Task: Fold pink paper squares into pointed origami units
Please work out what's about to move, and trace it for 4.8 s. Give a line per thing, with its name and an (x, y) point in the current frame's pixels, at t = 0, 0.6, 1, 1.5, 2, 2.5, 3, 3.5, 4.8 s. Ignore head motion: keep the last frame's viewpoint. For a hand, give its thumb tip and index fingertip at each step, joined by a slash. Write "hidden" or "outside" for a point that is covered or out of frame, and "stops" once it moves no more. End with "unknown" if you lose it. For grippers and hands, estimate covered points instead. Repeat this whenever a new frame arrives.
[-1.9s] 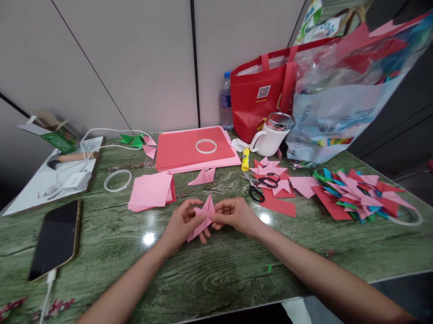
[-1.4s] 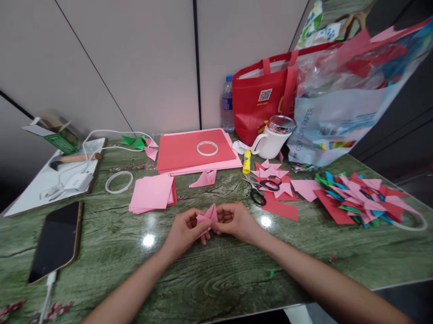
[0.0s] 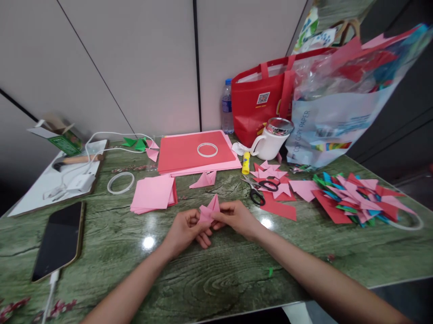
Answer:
folded pink origami unit: (210, 213) (207, 236) (210, 236) (212, 235) (208, 233) (218, 193) (217, 182) stops
left hand: (215, 223)/(208, 225) (211, 220)/(207, 220) (208, 217)/(205, 220) (206, 216)/(206, 220) (203, 212)/(201, 219) (169, 200)/(162, 186) (168, 209)/(162, 198) (159, 200)/(163, 204) (165, 199)/(163, 204)
right hand: (209, 217)/(210, 218) (205, 227)/(209, 231) (207, 223)/(207, 222) (209, 224)/(209, 223) (212, 223)/(211, 217) (224, 194)/(225, 188) (225, 193)/(225, 184) (222, 206)/(209, 195) (215, 199)/(204, 184)

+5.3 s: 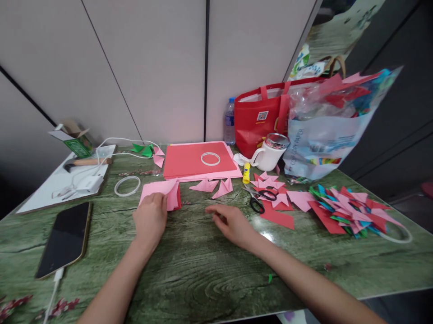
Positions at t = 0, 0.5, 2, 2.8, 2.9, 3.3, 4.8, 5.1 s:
pink paper square: (160, 191) (215, 201) (213, 209) stops
left hand: (165, 196)/(165, 200) (195, 222)/(205, 215) (203, 213)/(197, 199) (202, 213)/(198, 204) stops
right hand: (214, 217)/(205, 213) (221, 206)/(221, 189) (216, 213)/(217, 205) (216, 214)/(216, 207) stops

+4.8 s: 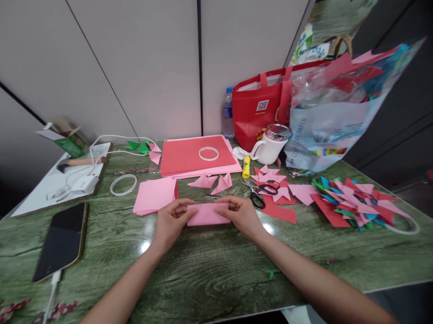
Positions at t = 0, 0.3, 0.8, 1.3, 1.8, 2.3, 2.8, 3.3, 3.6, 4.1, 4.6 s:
pink paper square: (208, 214) (207, 214) (209, 217) (206, 222) (207, 221) (207, 219) (207, 220) (207, 220) (207, 220) (208, 233) (207, 218)
left hand: (198, 211)/(194, 204) (199, 212)/(195, 205) (199, 213)/(198, 209) (204, 217)/(202, 212) (202, 216)/(203, 209) (201, 215)/(203, 209) (201, 216)/(203, 208) (201, 216)/(204, 209) (202, 217)/(204, 210) (204, 228)/(208, 231) (205, 215)/(204, 221)
right hand: (214, 210)/(214, 205) (214, 209)/(215, 206) (215, 211)/(216, 207) (212, 217)/(213, 214) (213, 215)/(213, 211) (213, 214)/(214, 208) (213, 214)/(214, 209) (212, 214)/(214, 211) (213, 214)/(215, 212) (210, 223)/(213, 224) (206, 225)/(208, 215)

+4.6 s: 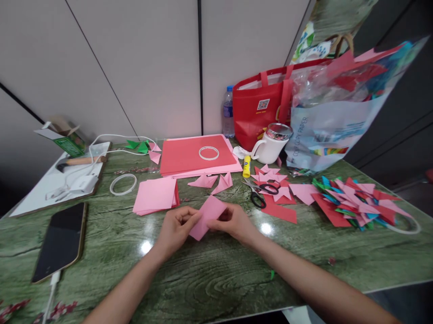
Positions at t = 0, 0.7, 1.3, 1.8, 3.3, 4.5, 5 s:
left hand: (205, 215)/(204, 221) (202, 213)/(201, 219) (192, 216)/(204, 218) (193, 216)/(209, 218) (218, 231)/(214, 235) (218, 230)/(215, 236) (215, 225)/(214, 231)
right hand: (207, 225)/(208, 215) (215, 209)/(222, 213) (217, 211)/(212, 216) (215, 229)/(211, 219) (211, 219)/(213, 200) (208, 222)/(210, 214) (212, 228)/(210, 220)

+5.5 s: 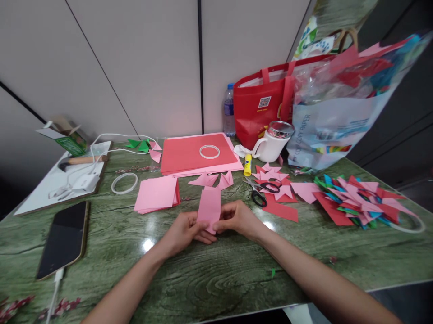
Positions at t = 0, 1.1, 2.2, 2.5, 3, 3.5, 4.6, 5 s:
pink paper square: (209, 210) (211, 214) (204, 220) (202, 219) (210, 217) (204, 219) (212, 208) (213, 219)
left hand: (214, 223)/(214, 228) (208, 220)/(213, 208) (198, 225)/(203, 220) (205, 227)/(204, 228) (207, 227)/(204, 222) (192, 233)/(199, 217) (199, 216)/(205, 215) (204, 225)/(203, 222)
right hand: (213, 230)/(212, 223) (217, 207)/(218, 204) (210, 220)/(208, 219) (204, 227)/(206, 228) (222, 217)/(224, 219) (224, 218)/(225, 218) (226, 204)/(217, 206) (214, 224)/(208, 225)

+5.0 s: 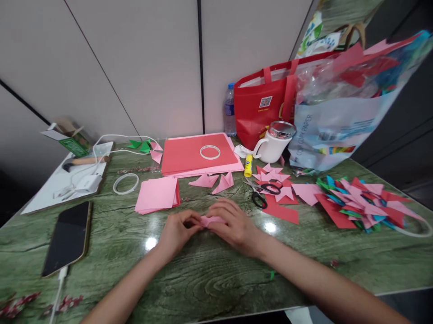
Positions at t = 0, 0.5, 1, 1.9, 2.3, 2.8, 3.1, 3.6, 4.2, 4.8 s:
pink paper square: (212, 221) (207, 225) (209, 216) (209, 213) (213, 209) (213, 208) (214, 207) (216, 210) stops
left hand: (203, 226)/(202, 223) (205, 230)/(197, 223) (197, 217)/(195, 208) (196, 247)/(204, 232) (202, 247)/(210, 231) (203, 244)/(213, 227) (203, 243)/(214, 225) (204, 243)/(214, 223) (217, 248)/(215, 224) (216, 246)/(214, 224)
right hand: (213, 226)/(206, 227) (213, 230)/(208, 232) (211, 242)/(212, 238) (211, 223)/(210, 226) (211, 219)/(208, 220) (213, 214)/(212, 215) (216, 213)/(214, 215) (225, 219)/(214, 214) stops

